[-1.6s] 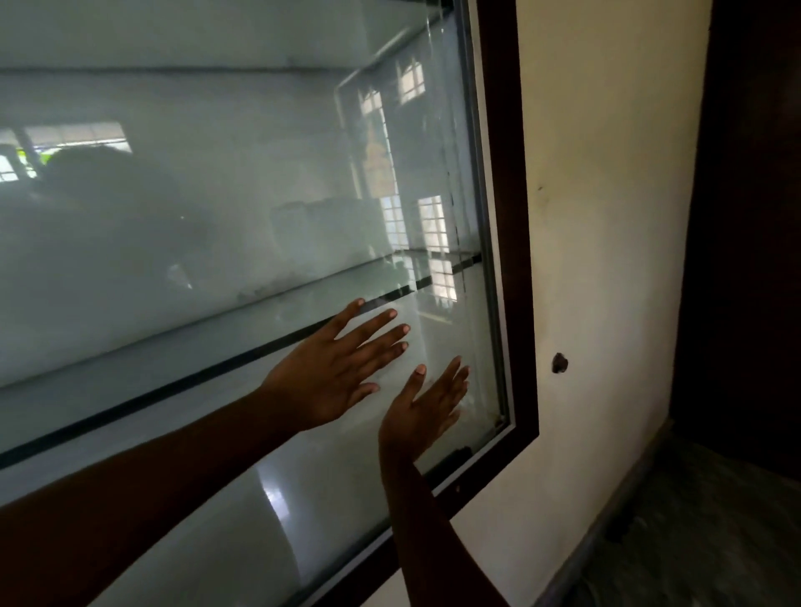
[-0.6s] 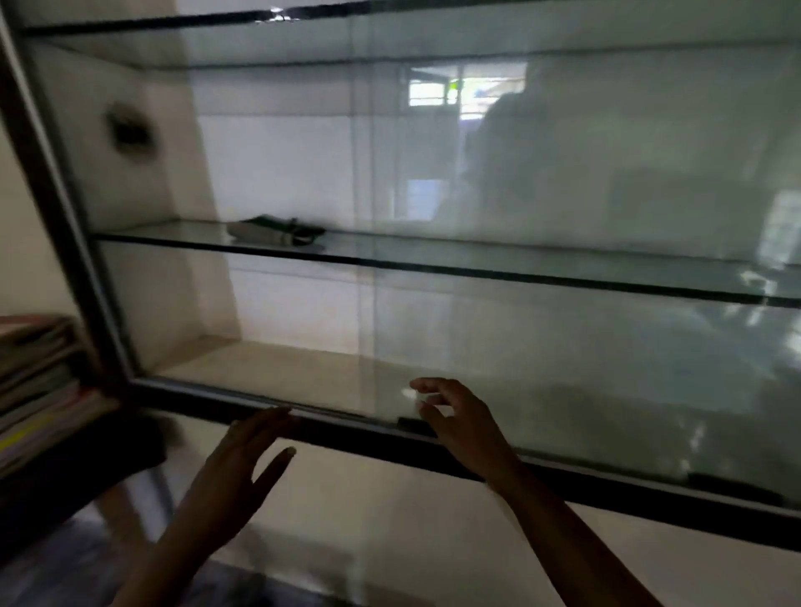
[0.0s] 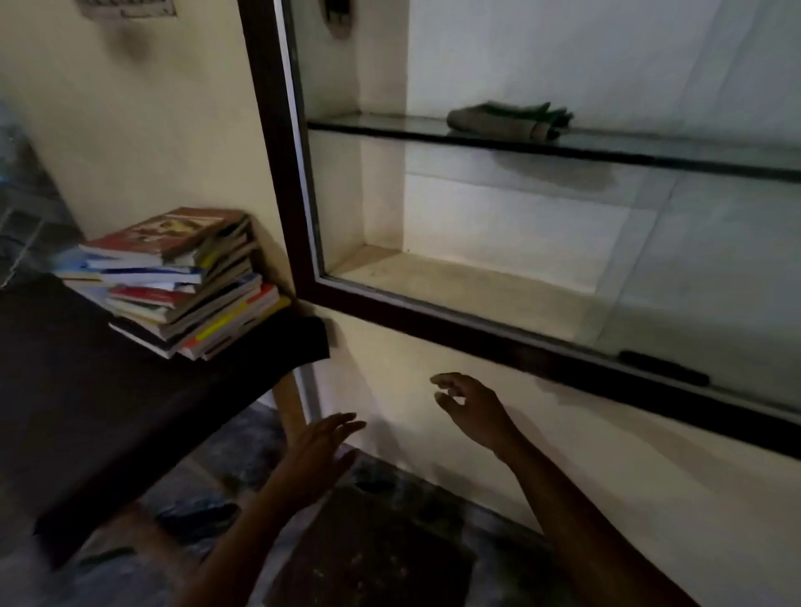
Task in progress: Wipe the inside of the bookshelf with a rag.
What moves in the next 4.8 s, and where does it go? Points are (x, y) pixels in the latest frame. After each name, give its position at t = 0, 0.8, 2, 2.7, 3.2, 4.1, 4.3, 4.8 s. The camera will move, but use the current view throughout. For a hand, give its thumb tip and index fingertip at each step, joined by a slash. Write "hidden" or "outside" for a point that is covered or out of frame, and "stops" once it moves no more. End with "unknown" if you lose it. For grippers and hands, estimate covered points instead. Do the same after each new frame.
green and grey rag: (507, 123) (507, 123) (507, 123) (506, 116) (503, 81) outside outside hidden
left hand: (348, 450)/(354, 433) (364, 241)/(373, 200) (423, 158)/(445, 129) (419, 134)/(447, 123) (440, 148)/(450, 130) outside outside outside
right hand: (431, 397)/(425, 383) (446, 225)/(451, 200) (493, 156)/(479, 114) (507, 151)/(482, 120) (500, 101)/(501, 75) outside outside unknown

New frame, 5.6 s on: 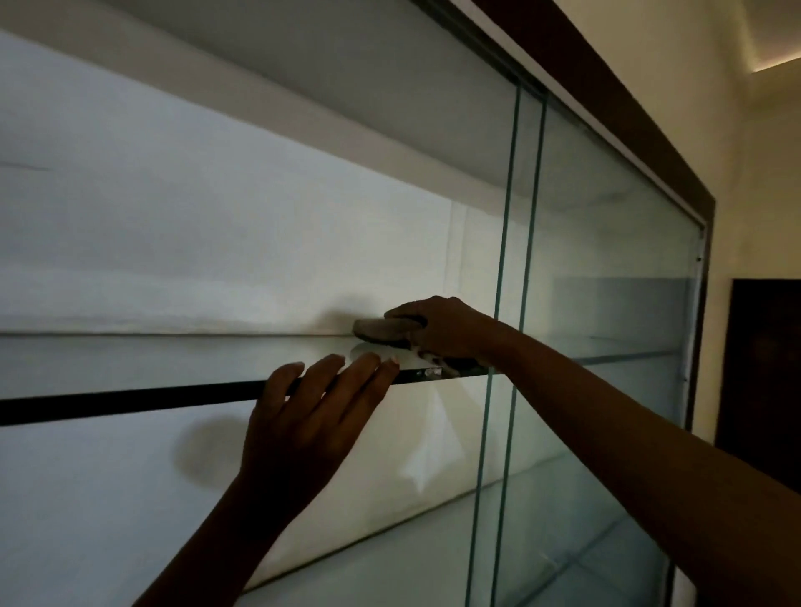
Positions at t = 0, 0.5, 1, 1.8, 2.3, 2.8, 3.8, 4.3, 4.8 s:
green and grey rag: (407, 338) (401, 343) (224, 351) outside outside outside (456, 533) (393, 556) outside
left hand: (352, 368)/(378, 348) (344, 393)/(367, 338) (225, 438)/(215, 356) unknown
right hand: (413, 332)/(389, 306) (383, 330)/(378, 328) (196, 348)/(148, 325) unknown

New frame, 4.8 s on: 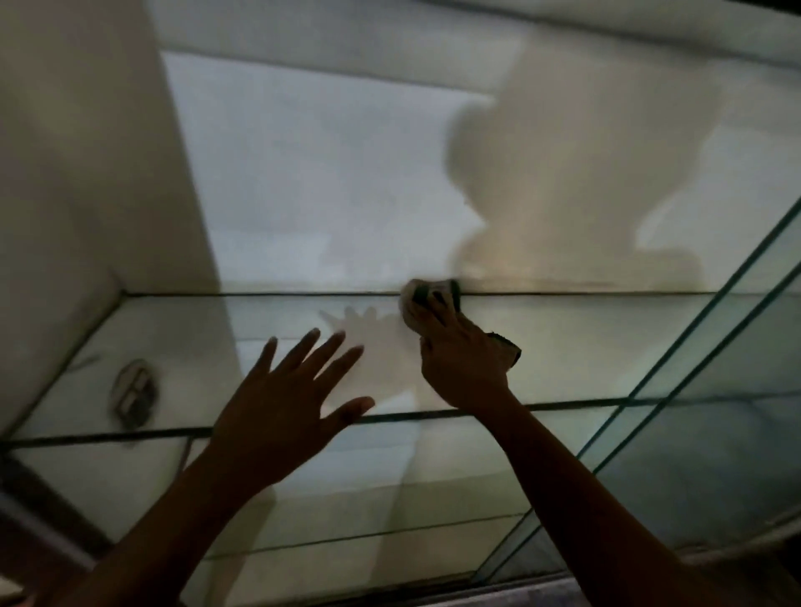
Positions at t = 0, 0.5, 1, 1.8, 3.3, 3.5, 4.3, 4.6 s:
green and grey rag: (448, 319) (288, 320) (170, 307) (245, 397) hidden (554, 446) (348, 476) (281, 512)
left hand: (364, 396)/(362, 324) (193, 433)/(190, 412) (174, 411)/(136, 381) (41, 478)/(152, 399) (461, 498)/(455, 474) (457, 496)/(451, 472) (275, 575)/(269, 562) (211, 545)/(220, 534)
right hand: (420, 334)/(407, 288) (301, 318)/(258, 297) (147, 314)/(108, 284) (257, 423)/(225, 415) unknown

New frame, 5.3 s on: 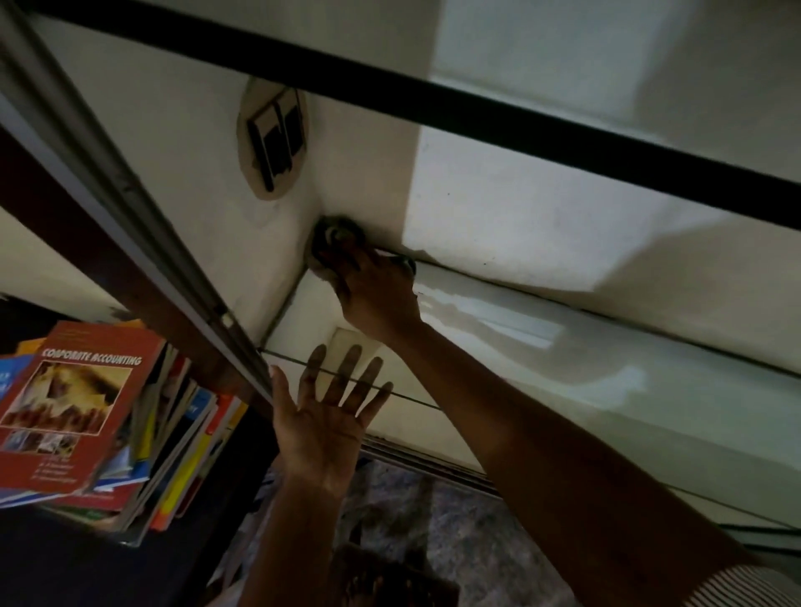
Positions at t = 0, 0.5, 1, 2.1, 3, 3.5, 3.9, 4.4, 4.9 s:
green and grey rag: (350, 253) (328, 360) (420, 476) (434, 472) (535, 440) (671, 468) (657, 471) (558, 433) (458, 419)
left hand: (285, 365)/(331, 343) (237, 385)/(312, 365) (327, 492)/(327, 469) (376, 533)/(383, 484) (479, 453)/(507, 414) unknown
right hand: (335, 278)/(325, 240) (346, 392)/(318, 372) (443, 499)/(401, 472) (427, 469)/(419, 437) (540, 441)/(553, 416) (667, 469)/(706, 461) (640, 461)/(666, 453) (543, 433)/(555, 410) (452, 424)/(452, 398)

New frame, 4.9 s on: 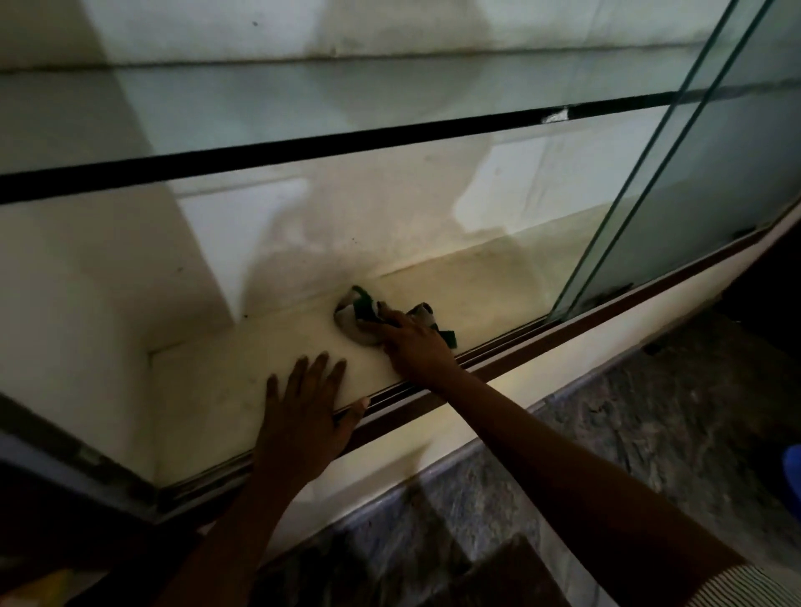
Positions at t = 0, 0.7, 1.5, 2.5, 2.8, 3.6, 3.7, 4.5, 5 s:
green and grey rag: (382, 322) (317, 325) (193, 350) (377, 375) (447, 365) outside outside hidden hidden
left hand: (361, 395)/(334, 389) (366, 450)/(315, 407) (294, 485)/(233, 450) (339, 485)/(297, 448) (429, 521)/(382, 466) outside outside outside (769, 186)/outside
right hand: (382, 340)/(361, 316) (312, 335)/(284, 319) (179, 369)/(161, 349) (383, 376)/(366, 378) (449, 366)/(417, 358) outside outside outside outside

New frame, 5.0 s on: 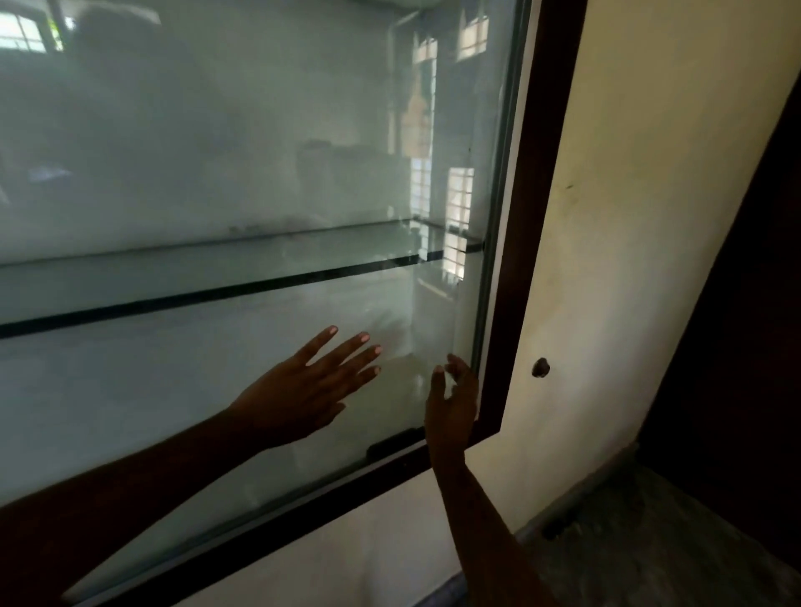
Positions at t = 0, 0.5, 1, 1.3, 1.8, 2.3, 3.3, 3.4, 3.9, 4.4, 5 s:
sliding glass door: (225, 250) (257, 259) (269, 254) (216, 258) (84, 282) (9, 265) outside outside outside outside outside
sliding glass door: (232, 238) (232, 238) (284, 244) (246, 253) (49, 282) outside (153, 251) (146, 252) (139, 252) (137, 254) (135, 262)
left hand: (344, 396)/(372, 355) (404, 393)/(435, 355) (438, 356)/(456, 324) (387, 377)/(408, 339) (280, 403)/(234, 373) (201, 406)/(122, 421) outside outside outside outside outside
right hand: (430, 370)/(436, 363) (455, 370)/(466, 359) (447, 382)/(452, 366) (402, 402)/(411, 379) (343, 387)/(305, 366) (303, 391)/(254, 367) (1, 488)/outside outside outside (57, 454)/(39, 382) (57, 449)/(56, 364)

